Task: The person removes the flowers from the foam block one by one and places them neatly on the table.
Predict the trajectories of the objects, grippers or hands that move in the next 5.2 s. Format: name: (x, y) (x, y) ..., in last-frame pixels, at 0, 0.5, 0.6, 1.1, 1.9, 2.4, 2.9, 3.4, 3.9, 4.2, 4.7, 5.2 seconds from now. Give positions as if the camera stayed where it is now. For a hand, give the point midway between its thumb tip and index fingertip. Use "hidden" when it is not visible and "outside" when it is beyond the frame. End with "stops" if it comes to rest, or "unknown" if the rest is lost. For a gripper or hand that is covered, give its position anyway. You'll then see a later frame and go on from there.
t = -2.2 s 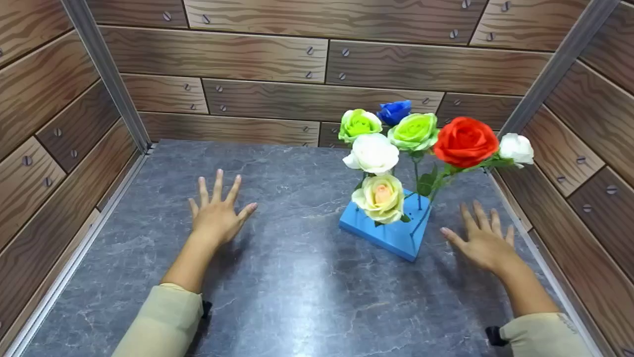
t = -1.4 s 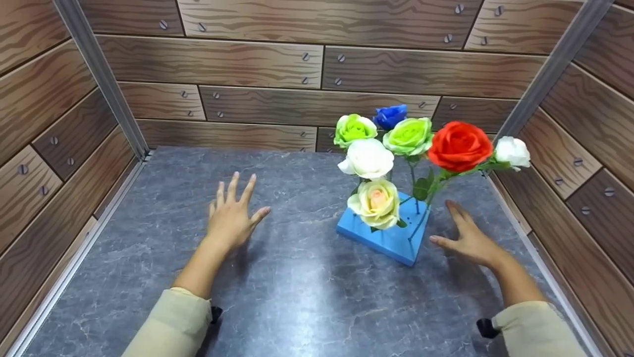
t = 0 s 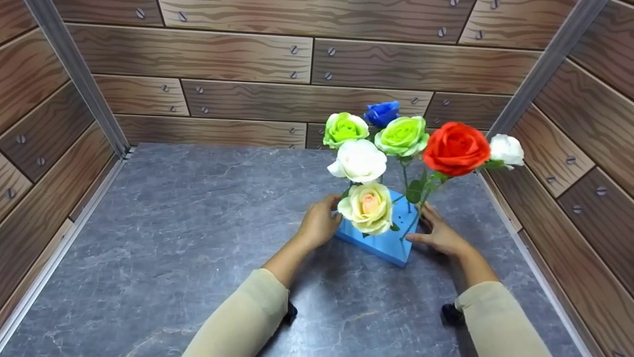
white rose: (359, 161) (371, 159) (373, 156) (363, 151) (340, 142) (331, 106) (290, 92) (308, 86) (308, 94) (309, 101) (310, 121) (311, 129)
left hand: (352, 209) (355, 213) (356, 213) (358, 207) (352, 201) (343, 204) (326, 206) (320, 209) (317, 213) (318, 217) (320, 223) (320, 227)

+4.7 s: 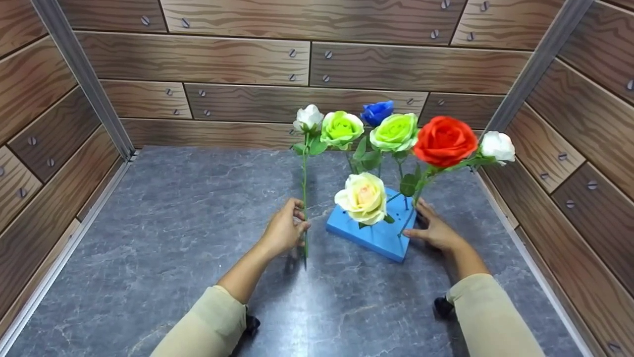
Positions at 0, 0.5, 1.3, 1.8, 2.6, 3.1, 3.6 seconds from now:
white rose: (308, 120) (309, 128) (319, 150) (321, 167) (324, 171) stops
left hand: (319, 220) (319, 224) (322, 236) (324, 246) (326, 251) (328, 247) (332, 246)

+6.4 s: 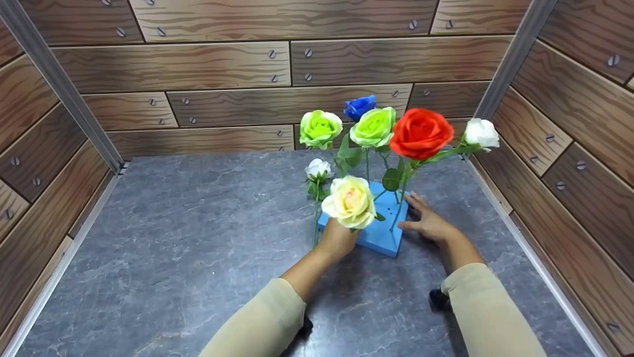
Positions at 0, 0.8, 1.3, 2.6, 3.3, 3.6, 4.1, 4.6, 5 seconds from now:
pale yellow rose: (350, 202) (339, 196) (327, 187) (282, 158) (263, 133) (264, 127) (268, 127) (270, 129) (275, 130)
left hand: (374, 215) (372, 214) (369, 213) (339, 215) (319, 210) (315, 211) (312, 214) (308, 218) (306, 219)

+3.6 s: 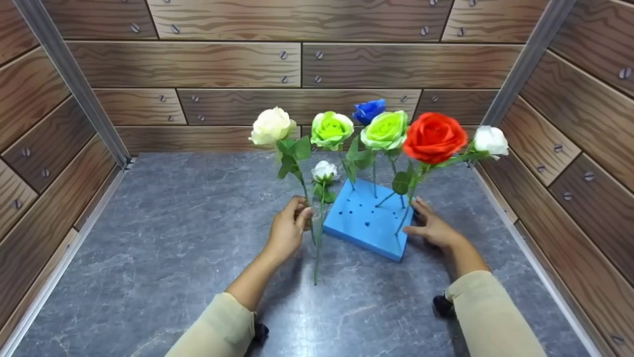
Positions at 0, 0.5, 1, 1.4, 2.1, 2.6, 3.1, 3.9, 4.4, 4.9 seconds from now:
pale yellow rose: (272, 127) (277, 127) (279, 129) (283, 130) (288, 137) (285, 142) (283, 153) (288, 166) (292, 175) (292, 176)
left hand: (321, 212) (318, 216) (314, 219) (312, 220) (310, 225) (309, 228) (311, 230) (311, 233) (312, 237) (314, 238)

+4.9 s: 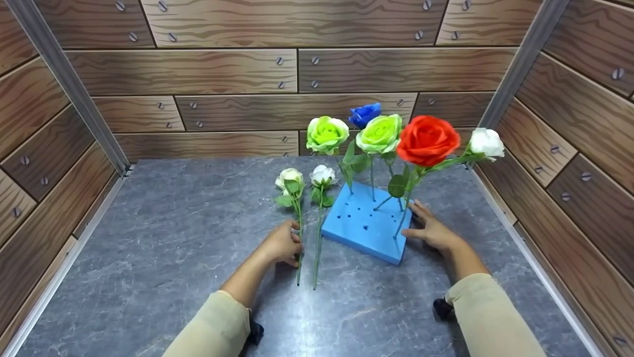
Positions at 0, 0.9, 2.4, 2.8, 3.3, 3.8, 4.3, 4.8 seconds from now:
red rose: (428, 141) (428, 141) (428, 141) (428, 141) (425, 141) (438, 146) (429, 144) (428, 116)
left hand: (313, 242) (312, 241) (380, 225) (398, 224) (412, 224) (413, 225) (414, 223) (410, 218)

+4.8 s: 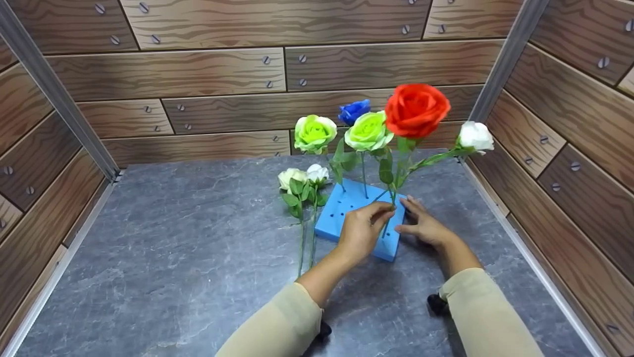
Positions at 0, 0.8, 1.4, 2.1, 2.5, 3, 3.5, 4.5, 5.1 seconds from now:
red rose: (416, 111) (394, 90) (368, 83) (343, 83) (337, 85) (314, 80) (284, 76) (260, 79) (253, 82)
left hand: (402, 214) (390, 211) (374, 210) (355, 211) (346, 213) (335, 213) (321, 213) (298, 214) (289, 217)

